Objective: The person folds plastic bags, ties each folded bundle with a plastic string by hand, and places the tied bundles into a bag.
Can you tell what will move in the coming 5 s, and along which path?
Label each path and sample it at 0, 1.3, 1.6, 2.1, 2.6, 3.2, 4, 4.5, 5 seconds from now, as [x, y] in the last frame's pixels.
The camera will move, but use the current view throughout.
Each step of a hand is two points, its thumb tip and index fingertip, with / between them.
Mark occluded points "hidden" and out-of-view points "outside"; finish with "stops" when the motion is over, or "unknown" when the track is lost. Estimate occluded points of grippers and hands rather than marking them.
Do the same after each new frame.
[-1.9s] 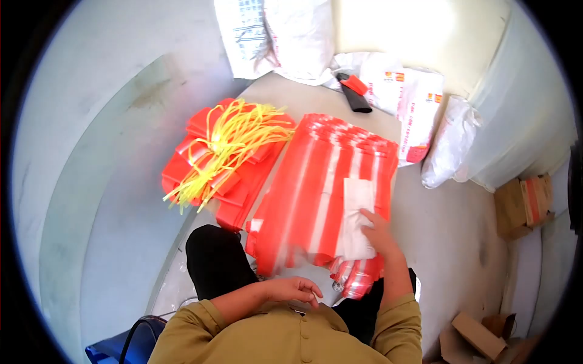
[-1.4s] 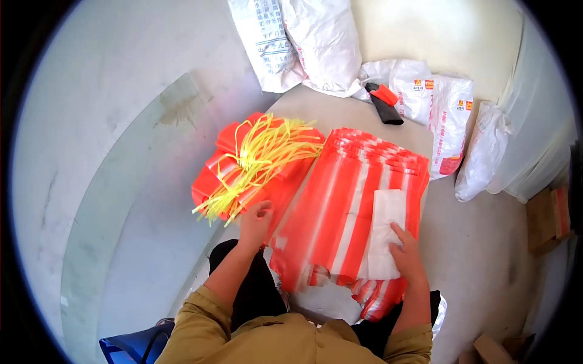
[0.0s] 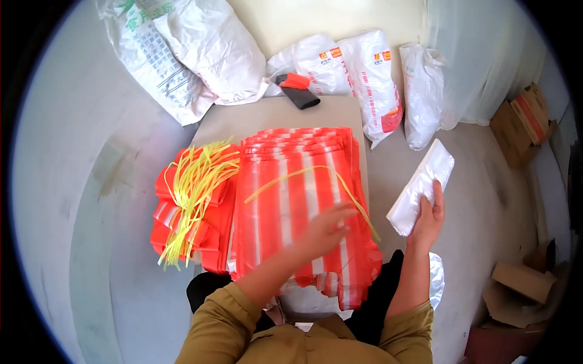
folded white plastic bag bundle: [421, 187] [322, 220] [337, 220] stops
yellow plastic string: [321, 167] [321, 167] [343, 206] [347, 212] [351, 212] [362, 212] [321, 217] [330, 218] [329, 215]
left hand: [346, 231]/[355, 212] [296, 229]/[298, 224] [287, 237]/[290, 225] [285, 242]/[292, 236] [298, 237]/[302, 232] [308, 222]/[311, 219] [322, 220]/[323, 216] [319, 220]/[317, 219] [313, 216]/[313, 213]
right hand: [421, 197]/[434, 180] [331, 225]/[325, 204] [351, 212]/[350, 195] [366, 220]/[361, 212] [362, 221]/[353, 217] [369, 207]/[365, 208] [335, 220]/[333, 217] [340, 218]/[335, 215] [339, 216]/[337, 212]

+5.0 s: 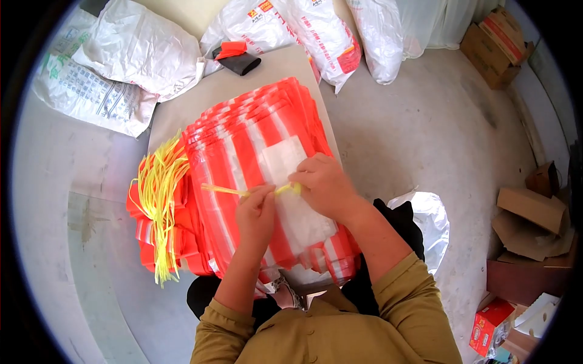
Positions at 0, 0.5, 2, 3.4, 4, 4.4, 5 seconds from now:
left hand: [271, 192]/[272, 189] [273, 200]/[265, 206] [292, 201]/[291, 184] [278, 195]/[282, 180] [285, 190]/[283, 189] [290, 195]/[287, 193] [287, 196]/[287, 192]
right hand: [300, 185]/[296, 181] [310, 180]/[318, 179] [298, 184]/[302, 183] [295, 193]/[290, 189] [297, 189]/[293, 181] [297, 188]/[288, 182] [295, 191]/[288, 178]

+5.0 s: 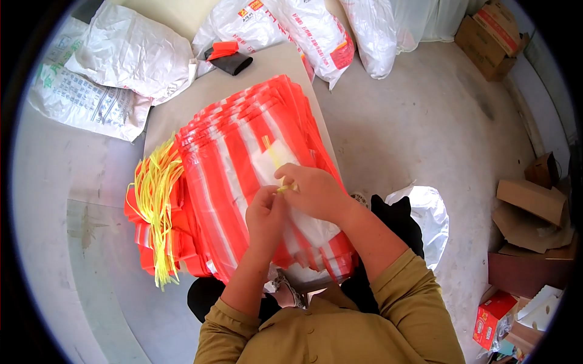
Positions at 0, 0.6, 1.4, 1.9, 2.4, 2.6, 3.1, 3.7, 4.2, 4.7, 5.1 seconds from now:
folded white plastic bag bundle: [296, 192] [296, 192] [299, 194] [282, 220] [290, 211] [296, 214] [309, 205] [313, 214] [432, 220] [410, 242] [403, 237]
yellow plastic string: [284, 187] [283, 187] [290, 190] [272, 208] [275, 206] [280, 205] [297, 199] [302, 201] [429, 212] [407, 244] [402, 240]
left hand: [281, 195]/[281, 190] [279, 193]/[282, 194] [280, 210]/[276, 199] [259, 222]/[281, 212] [280, 219]/[278, 203] [286, 221]/[279, 202] [308, 236]/[302, 219] [313, 241]/[313, 227] [303, 237]/[299, 208] [295, 221]/[291, 193] [305, 221]/[292, 193]
right hand: [288, 189]/[281, 177] [290, 196]/[286, 194] [312, 181]/[309, 160] [294, 202]/[288, 182] [289, 196]/[282, 166] [291, 194]/[285, 163] [307, 181]/[305, 150] [318, 214]/[307, 182] [438, 230]/[440, 212] [417, 261]/[419, 249] [395, 253]/[396, 244]

